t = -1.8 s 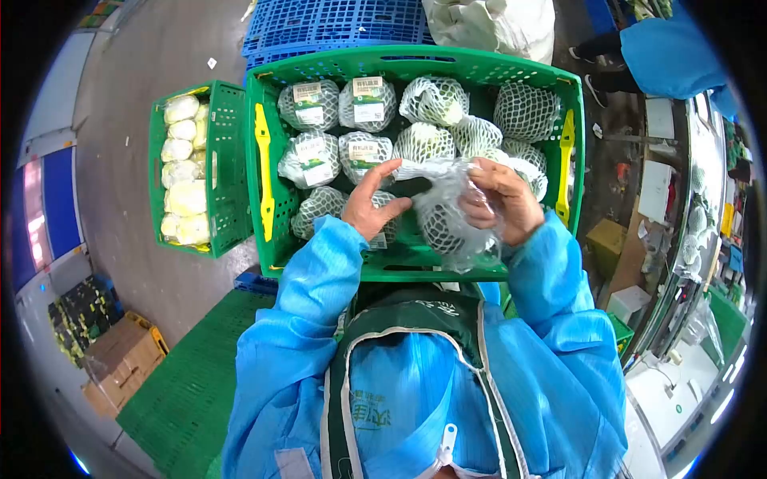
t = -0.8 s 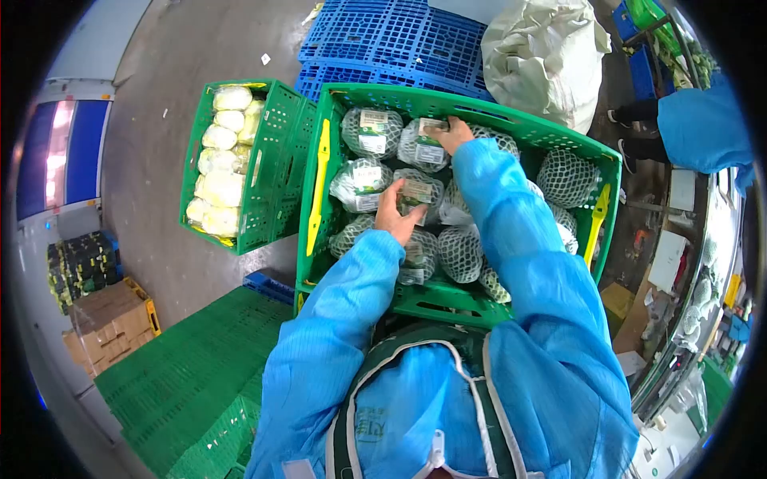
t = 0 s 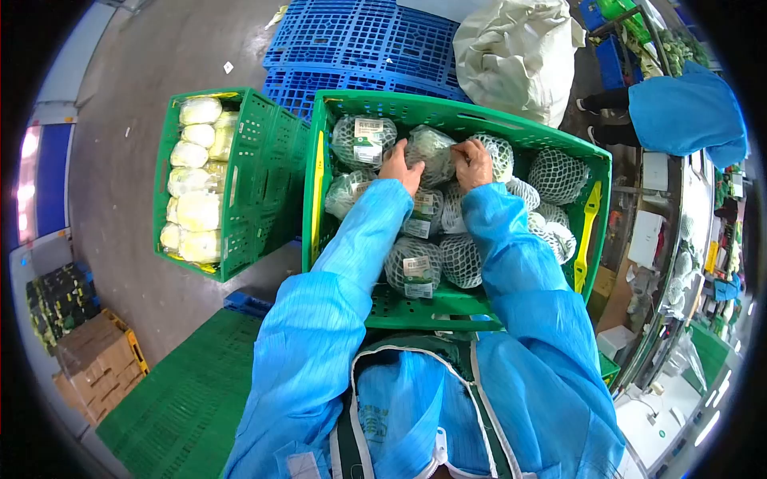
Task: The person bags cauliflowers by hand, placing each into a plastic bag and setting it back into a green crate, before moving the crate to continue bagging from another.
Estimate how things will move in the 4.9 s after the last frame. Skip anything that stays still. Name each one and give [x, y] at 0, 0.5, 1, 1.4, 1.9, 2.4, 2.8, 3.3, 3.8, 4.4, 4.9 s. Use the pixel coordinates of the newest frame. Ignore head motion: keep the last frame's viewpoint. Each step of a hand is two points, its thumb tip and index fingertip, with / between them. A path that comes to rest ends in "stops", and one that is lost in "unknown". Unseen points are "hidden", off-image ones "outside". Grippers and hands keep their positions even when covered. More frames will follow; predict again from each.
cauliflower in foam net: [430, 156] [430, 156] [454, 167] [446, 174] [463, 216] [448, 198] [431, 223] [425, 151] hidden hidden hidden
clear plastic bag with label: [430, 156] [430, 157] [461, 159] [461, 176] [479, 203] [467, 204] [521, 214] [616, 216] hidden hidden hidden
cauliflower in foam net: [363, 140] [363, 140] [363, 140] [363, 140] [363, 140] [363, 140] [363, 140] [363, 140] [353, 144] [360, 149] [385, 155]
clear plastic bag with label: [366, 139] [366, 139] [366, 139] [366, 139] [366, 139] [366, 139] [366, 139] [366, 139] [356, 144] [360, 150] [389, 149]
left hand: [421, 161]/[402, 137] [412, 159]/[410, 150] [426, 133]/[434, 129] [422, 150]/[419, 121] [459, 210]/[439, 177] [463, 233]/[448, 180] [399, 215]/[428, 197] [421, 160]/[428, 174] [355, 227]/[362, 217] [352, 207]/[356, 199] [369, 187]/[326, 164]
right hand: [455, 152]/[456, 146] [452, 155]/[452, 156] [512, 134]/[505, 124] [487, 163]/[479, 169] [522, 189]/[505, 185] [490, 222]/[491, 204] [583, 184]/[586, 197] [632, 284]/[638, 267] [359, 153]/[361, 119] [366, 135]/[365, 123] [431, 108]/[421, 121]

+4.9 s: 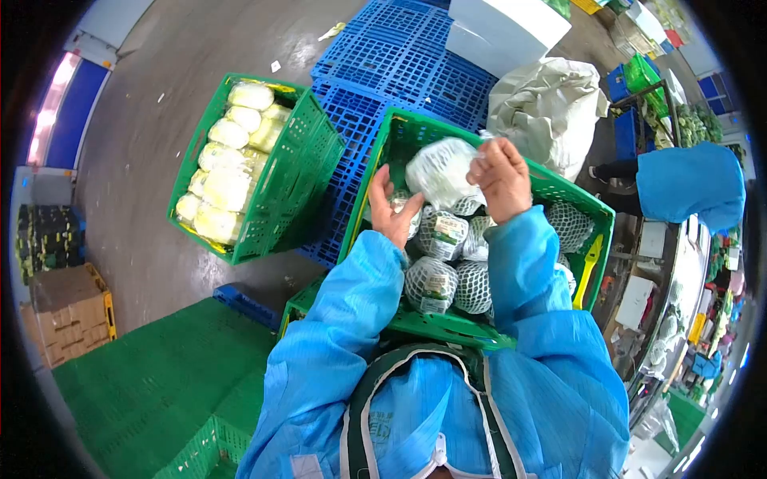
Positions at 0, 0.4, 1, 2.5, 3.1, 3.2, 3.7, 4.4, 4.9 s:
cauliflower in foam net: [445, 172] [490, 241] [514, 210] [503, 189] stops
clear plastic bag with label: [449, 169] [525, 216] [611, 273] [582, 287] stops
cauliflower in foam net: [441, 234] hidden hidden [481, 244] [492, 266] [504, 283] [490, 300] [494, 274] [493, 235]
clear plastic bag with label: [445, 234] hidden hidden [487, 242] [505, 264] [515, 278] [515, 274] [497, 237] [314, 195]
left hand: [421, 198]/[386, 170] [482, 224]/[464, 214] [496, 240]/[496, 200] [467, 217]/[487, 216] [466, 233]/[479, 214] [476, 245]/[479, 213] [484, 242]/[480, 243] [501, 253]/[501, 255] [251, 202]/[253, 185]
right hand: [496, 142]/[486, 150] [570, 184]/[564, 193] [687, 304]/[684, 292] [507, 255]/[513, 230] [572, 272]/[565, 273] [571, 276]/[564, 276] [574, 238]/[564, 241] [493, 247]/[482, 231] [482, 233]/[483, 219]

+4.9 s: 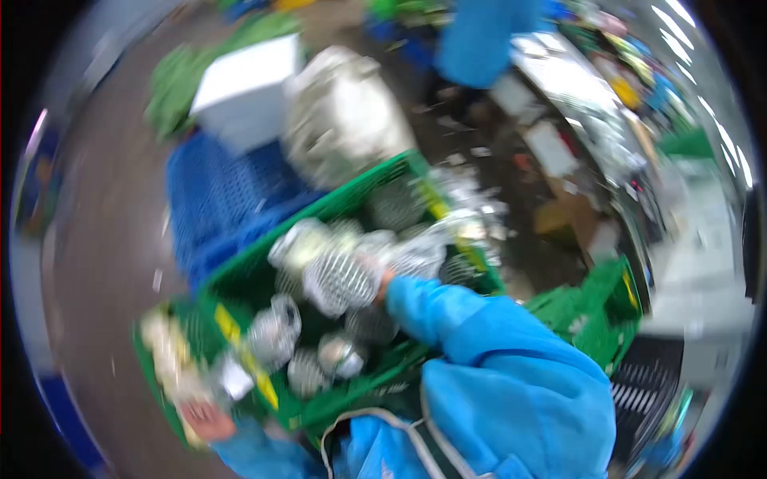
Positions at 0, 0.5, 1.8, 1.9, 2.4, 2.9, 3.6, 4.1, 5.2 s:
cauliflower in foam net: [340, 281] [326, 323] [270, 331] stops
cauliflower in foam net: [272, 335] [272, 335] [349, 315] [369, 304] [398, 287] [341, 332] [340, 326] [323, 314] [302, 333]
clear plastic bag with label: [272, 335] [272, 335] [360, 300] [376, 293] [354, 290] [313, 332] [324, 350] [521, 250] hidden
left hand: [185, 413]/[181, 403] [179, 439]/[179, 437] [325, 352]/[322, 305] [336, 334]/[341, 292] [368, 299]/[362, 289] [312, 334]/[304, 330] [294, 328]/[285, 321] [303, 329]/[289, 311] [313, 375]/[296, 353]
right hand: [325, 294]/[320, 282] [319, 300]/[315, 297] [349, 253]/[348, 259] [392, 230]/[393, 241] [373, 268]/[368, 270] [327, 329]/[333, 315] [308, 353]/[300, 340] [560, 226]/[560, 213] [333, 372]/[328, 330]

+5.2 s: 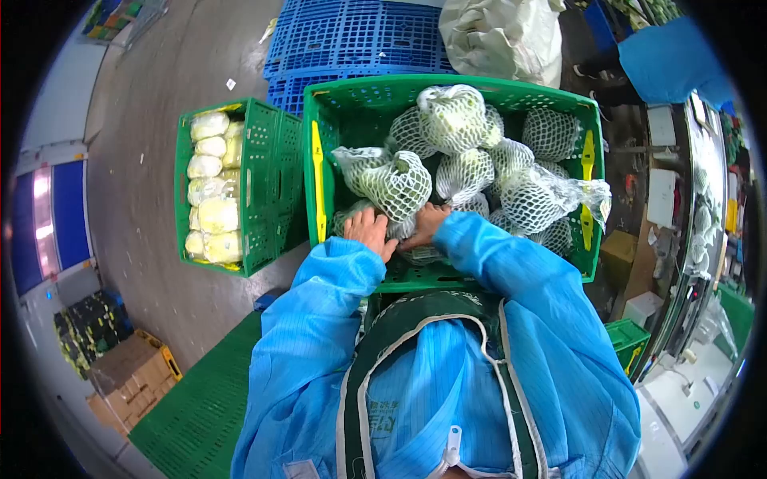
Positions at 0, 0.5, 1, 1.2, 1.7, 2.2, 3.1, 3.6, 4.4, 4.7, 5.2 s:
cauliflower in foam net: [419, 243] [452, 238] [478, 202] [461, 218] [453, 225] [524, 195] [502, 154] stops
clear plastic bag with label: [419, 245] [457, 241] [488, 213] [473, 230] [508, 226] [613, 230] [619, 168] hidden hidden hidden hidden
cauliflower in foam net: [352, 220] [352, 220] [352, 220] [352, 220] [352, 220] [352, 220] [352, 220] [373, 220] [408, 225] [418, 226] [416, 202]
clear plastic bag with label: [352, 220] [352, 220] [352, 220] [352, 220] [352, 220] [352, 220] [352, 220] [373, 220] [411, 224] [420, 225] [415, 213]
left hand: [385, 242]/[384, 210] [409, 228]/[422, 229] [469, 247]/[453, 179] [448, 243]/[447, 190] [430, 255]/[472, 211] [518, 229]/[520, 191] [406, 227]/[394, 190] [377, 248]/[362, 208] [392, 248]/[391, 200] [411, 249]/[389, 199] [404, 248]/[375, 188]
right hand: [403, 249]/[419, 204] [491, 232]/[468, 202] [522, 214]/[509, 176] [514, 224]/[512, 185] [574, 180]/[563, 180] [669, 174]/[644, 193] [675, 189]/[668, 171] [610, 235]/[612, 219] [450, 230]/[446, 210] [465, 204]/[464, 194] [448, 206]/[443, 214]

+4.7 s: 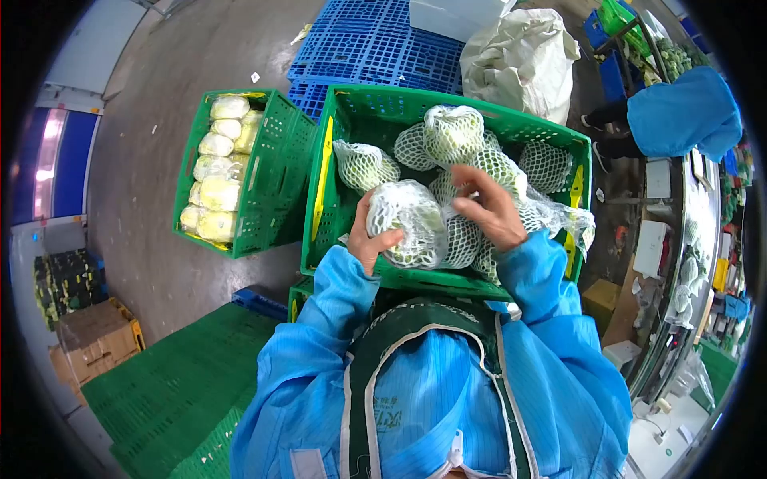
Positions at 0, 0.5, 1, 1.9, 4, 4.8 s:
clear plastic bag with label: [567, 223] [567, 223] [567, 223] [567, 223] [605, 252] hidden
cauliflower in foam net: [407, 224] [409, 195] [433, 206] [420, 248] [383, 227] [383, 227]
clear plastic bag with label: [410, 224] [406, 207] [435, 202] [443, 250] hidden hidden
cauliflower in foam net: [529, 217] [529, 217] [529, 217] [529, 217] [529, 217] [493, 228]
left hand: [399, 234]/[386, 191] [393, 236]/[375, 178] [384, 201]/[373, 212] [389, 260]/[380, 231] [502, 206]/[522, 174] [384, 216]/[382, 204]
right hand: [454, 200]/[453, 192] [438, 193]/[432, 201] [510, 160]/[505, 167] [476, 229]/[474, 231] [632, 251]/[637, 241] [508, 239]/[505, 214]

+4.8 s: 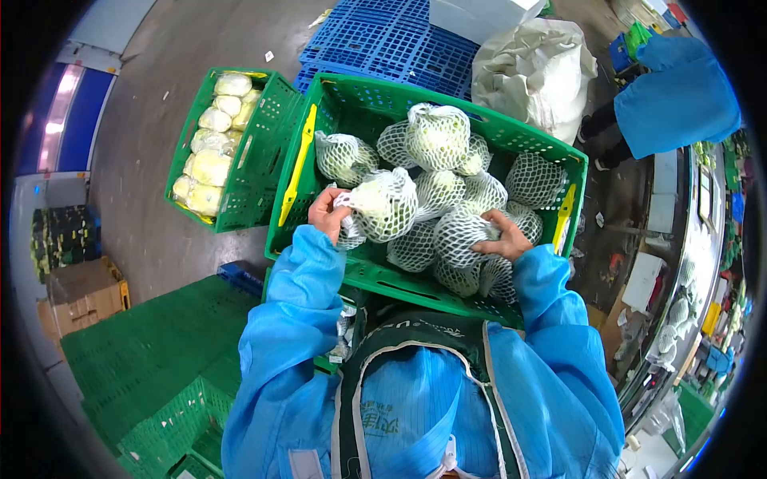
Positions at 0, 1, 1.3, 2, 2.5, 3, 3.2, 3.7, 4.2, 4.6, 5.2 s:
cauliflower in foam net: [413, 244] [413, 244] [413, 244] [429, 240] [437, 236] hidden hidden hidden hidden hidden hidden
cauliflower in foam net: [437, 137] [437, 131] [418, 132] [429, 137] [431, 132] [426, 129] [426, 129] hidden hidden hidden hidden
cauliflower in foam net: [345, 158] [345, 158] [345, 158] [362, 123] [361, 120] hidden hidden hidden hidden hidden hidden
cauliflower in foam net: [382, 205] [360, 119] [344, 167] [346, 163] [342, 158] hidden hidden hidden hidden hidden hidden
cauliflower in foam net: [349, 231] [349, 231] [349, 231] [345, 218] [333, 224] hidden hidden hidden hidden hidden hidden
cauliflower in foam net: [464, 237] [386, 242] [386, 242] [385, 242] [399, 236] hidden hidden hidden hidden hidden hidden
left hand: [350, 210]/[349, 197] [355, 182]/[353, 140] [344, 153]/[337, 118] [293, 221]/[272, 199] [266, 224]/[251, 214] [408, 366]/[402, 368] [438, 379]/[433, 379] [448, 380]/[444, 378] [423, 398]/[419, 396] [389, 401]/[384, 401] [364, 379]/[356, 380]
right hand: [477, 251]/[479, 224] [407, 137]/[418, 110] [394, 151]/[405, 115] [552, 230]/[579, 212] [563, 219]/[582, 191] [560, 228]/[550, 227] [534, 300]/[529, 294] [435, 346]/[432, 343] [377, 376]/[368, 380] [378, 375]/[362, 377] [355, 353]/[346, 350]

